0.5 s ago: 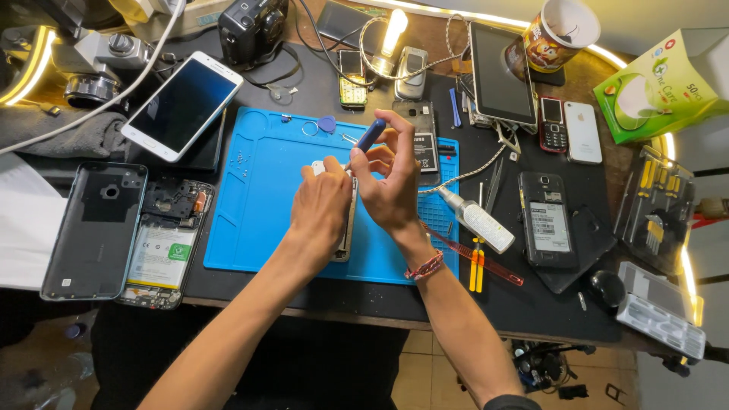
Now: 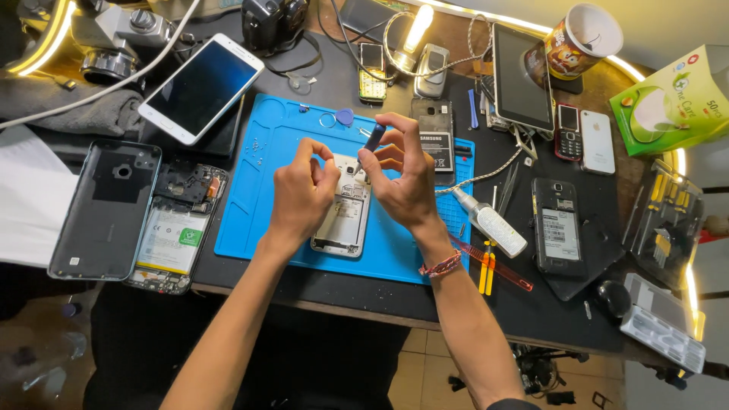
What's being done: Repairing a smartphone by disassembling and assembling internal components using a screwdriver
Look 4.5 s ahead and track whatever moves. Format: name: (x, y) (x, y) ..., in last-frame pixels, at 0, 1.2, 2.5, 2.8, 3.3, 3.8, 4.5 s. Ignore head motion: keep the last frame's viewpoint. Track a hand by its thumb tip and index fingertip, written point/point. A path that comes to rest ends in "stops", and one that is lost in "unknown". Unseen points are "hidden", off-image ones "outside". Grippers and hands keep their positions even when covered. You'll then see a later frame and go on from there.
small blue-handled screwdriver: (371, 142) (363, 147) (360, 155) stops
right hand: (362, 150)/(378, 117) (354, 154)/(367, 124) (354, 161)/(354, 138) (346, 163)/(349, 143) (350, 157)/(349, 141) stops

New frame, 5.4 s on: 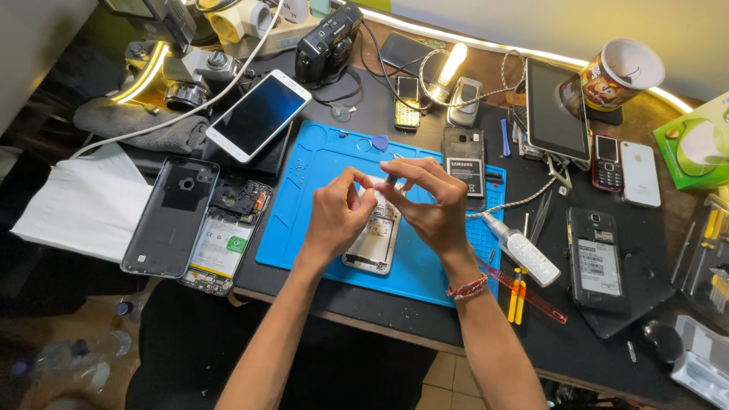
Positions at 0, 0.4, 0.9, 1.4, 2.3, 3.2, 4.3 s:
small blue-handled screwdriver: (391, 180) (399, 174) (403, 175) (418, 166) (432, 152) (381, 178) (365, 193)
left hand: (372, 192)/(371, 192) (371, 193)/(371, 191) (375, 194)/(373, 191) (393, 188)/(387, 187) (382, 166)/(386, 160) (339, 175)/(355, 169) (337, 178)/(353, 172)
right hand: (379, 182)/(380, 164) (388, 177)/(388, 147) (403, 176)/(404, 141) (416, 167)/(423, 134) (423, 157)/(441, 129) (373, 185)/(385, 160) (355, 196)/(356, 178)

